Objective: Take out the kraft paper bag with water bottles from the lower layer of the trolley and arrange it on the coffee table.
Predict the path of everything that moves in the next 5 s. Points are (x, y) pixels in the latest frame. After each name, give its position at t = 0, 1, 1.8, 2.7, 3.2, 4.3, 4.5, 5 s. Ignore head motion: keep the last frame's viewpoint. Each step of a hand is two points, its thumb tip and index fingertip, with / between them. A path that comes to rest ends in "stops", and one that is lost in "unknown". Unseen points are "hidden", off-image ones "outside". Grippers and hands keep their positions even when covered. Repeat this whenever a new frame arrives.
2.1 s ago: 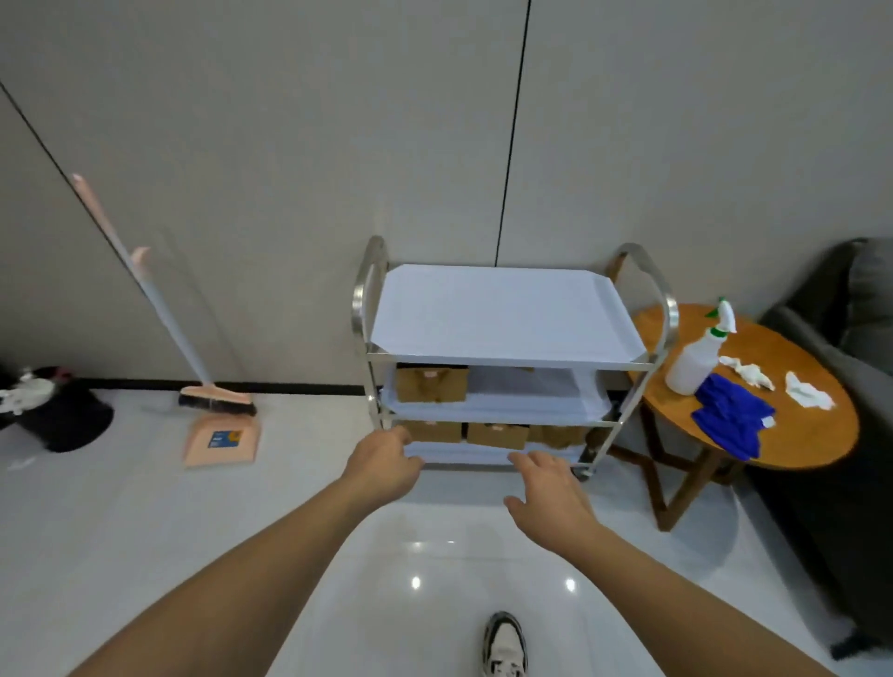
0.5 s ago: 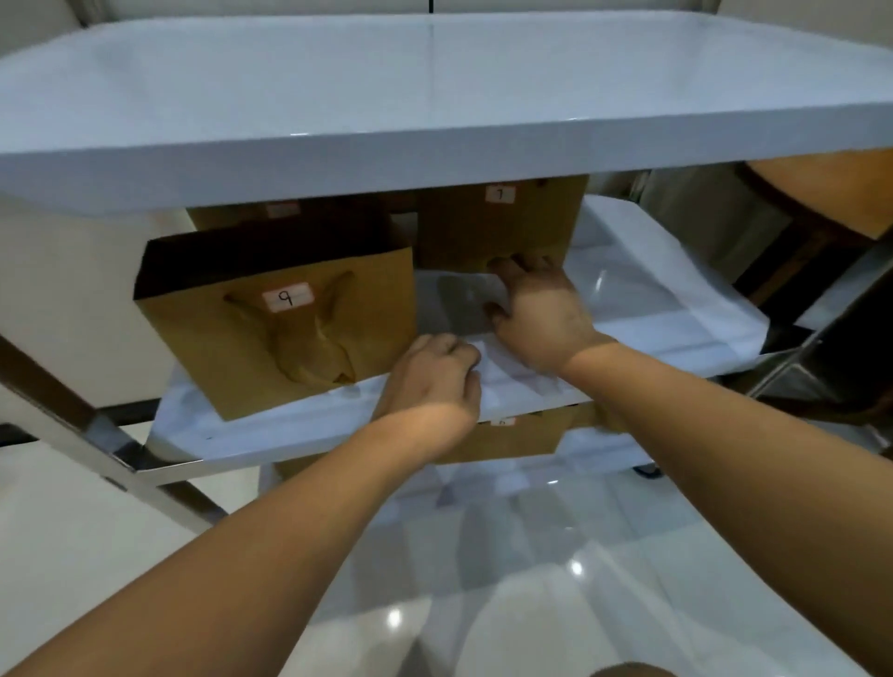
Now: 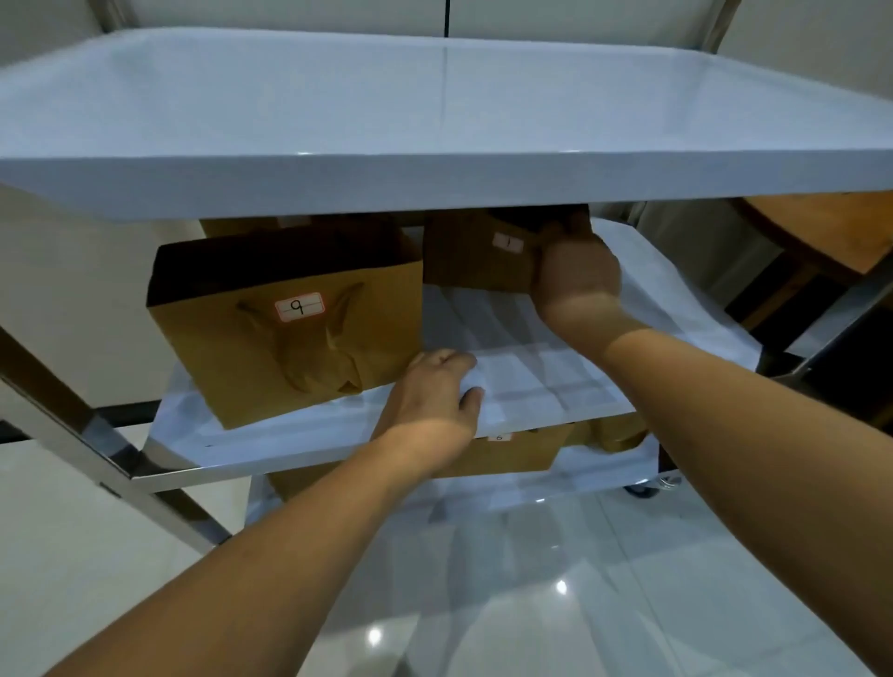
kraft paper bag labeled 7: (495, 251) (550, 350) (669, 221) hidden hidden hidden hidden hidden
left hand: (480, 379)/(471, 347) (471, 389)/(456, 362) (539, 336)/(531, 335) unknown
right hand: (551, 255)/(546, 232) (556, 416)/(542, 341) (655, 206)/(718, 233) unknown

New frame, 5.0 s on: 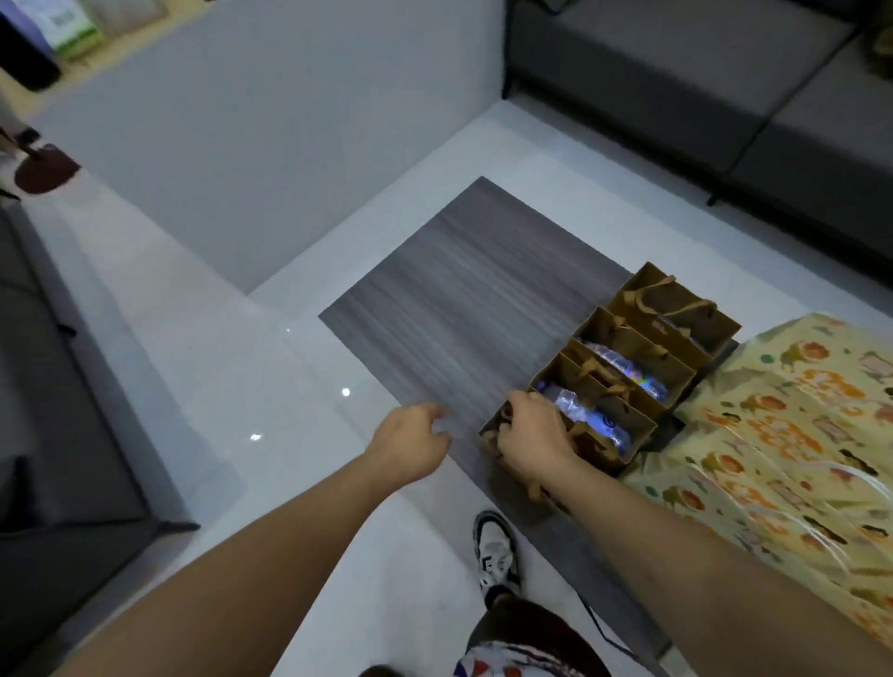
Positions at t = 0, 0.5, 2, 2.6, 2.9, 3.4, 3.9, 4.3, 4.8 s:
left hand: (445, 430)/(439, 412) (162, 631)/(149, 601) outside outside outside outside outside outside unknown
right hand: (505, 425)/(509, 411) (240, 584)/(221, 539) outside outside outside outside outside outside unknown

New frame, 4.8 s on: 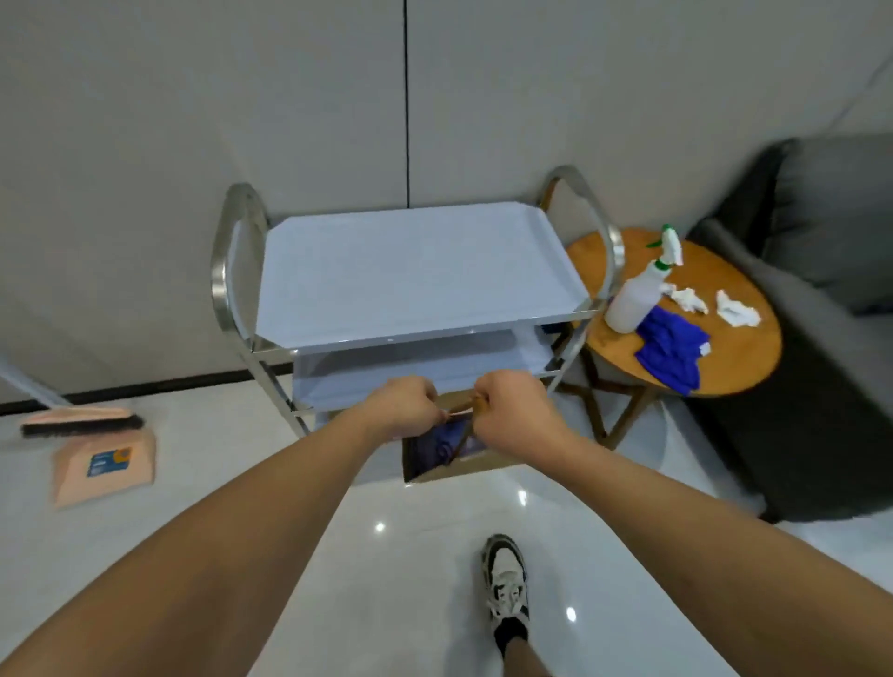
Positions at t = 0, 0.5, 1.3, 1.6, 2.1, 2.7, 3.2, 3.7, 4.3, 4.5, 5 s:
kraft paper bag labeled 9: (460, 441) outside hidden hidden hidden hidden hidden hidden hidden hidden hidden
left hand: (447, 410)/(436, 402) outside outside unknown
right hand: (489, 417)/(486, 419) outside unknown

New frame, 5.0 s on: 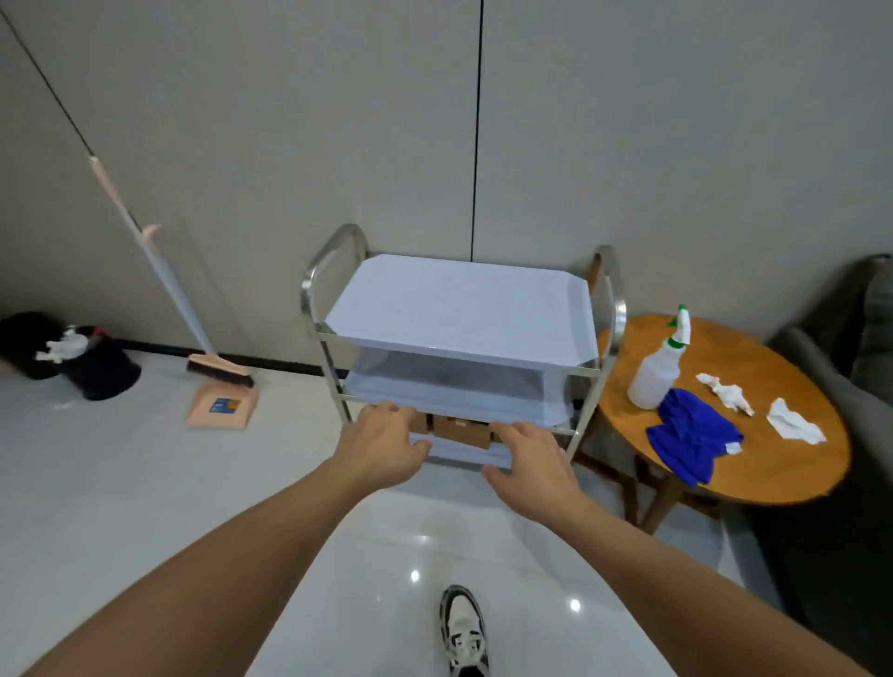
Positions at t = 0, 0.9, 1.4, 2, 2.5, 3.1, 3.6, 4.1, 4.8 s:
kraft paper bag with pale sticker: hidden hidden (399, 341) (395, 337) (390, 362) (386, 373) (379, 369) (421, 402) outside
left hand: (431, 436)/(420, 418) (379, 380)/(371, 379) (383, 383)/(379, 378) (375, 366)/(371, 358) (366, 363)/(366, 354) (358, 386)/(364, 381) (356, 395)/(357, 386) (433, 416)/(443, 395) outside
right hand: (484, 463)/(492, 423) (401, 391)/(406, 373) (399, 383)/(402, 365) (410, 343)/(413, 323) (399, 375)/(393, 370) (387, 393)/(379, 377) (390, 399)/(386, 397) (446, 404)/(440, 398) outside

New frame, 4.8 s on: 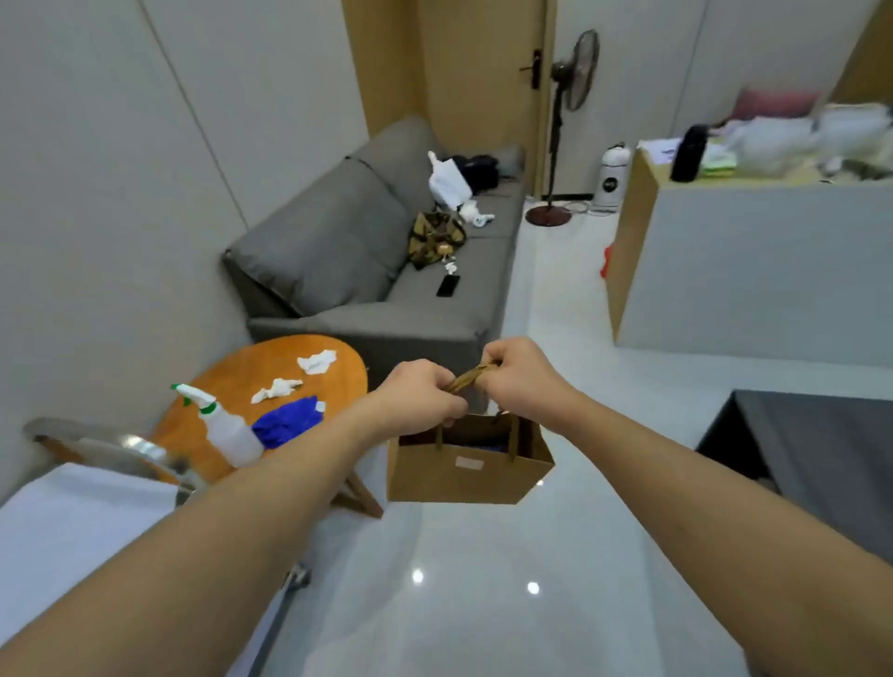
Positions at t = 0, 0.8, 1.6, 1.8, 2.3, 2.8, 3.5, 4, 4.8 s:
kraft paper bag with pale sticker: (467, 461) (852, 365) outside outside outside outside hidden hidden hidden
left hand: (461, 409)/(457, 419) (831, 370)/(820, 357) outside outside outside (864, 342)/(847, 339) (479, 404)/(459, 401) (222, 666)/outside outside/(86, 675)
right hand: (479, 381)/(482, 388) (865, 354)/(872, 352) outside outside outside outside (517, 383)/(498, 365) (289, 576)/(262, 562) (167, 623)/(161, 608)

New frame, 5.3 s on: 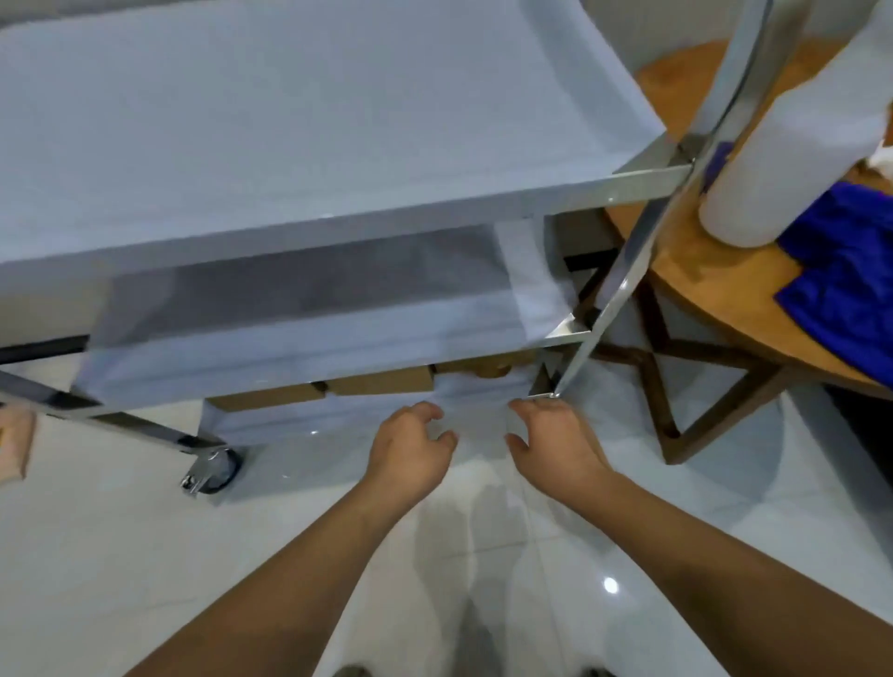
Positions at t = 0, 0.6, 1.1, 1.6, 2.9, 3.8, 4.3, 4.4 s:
kraft paper bag labeled 4: (486, 364) (486, 364) (486, 364) (483, 361) (487, 395) outside hidden hidden
left hand: (455, 431)/(442, 411) (460, 394)/(448, 387) (454, 373)/(445, 382) (459, 364)/(449, 370) (465, 411)/(457, 401) (781, 669)/(721, 530) unknown
right hand: (506, 429)/(510, 397) (478, 403)/(488, 379) (458, 400)/(475, 365) (464, 393)/(476, 385) (488, 403)/(498, 418) outside unknown

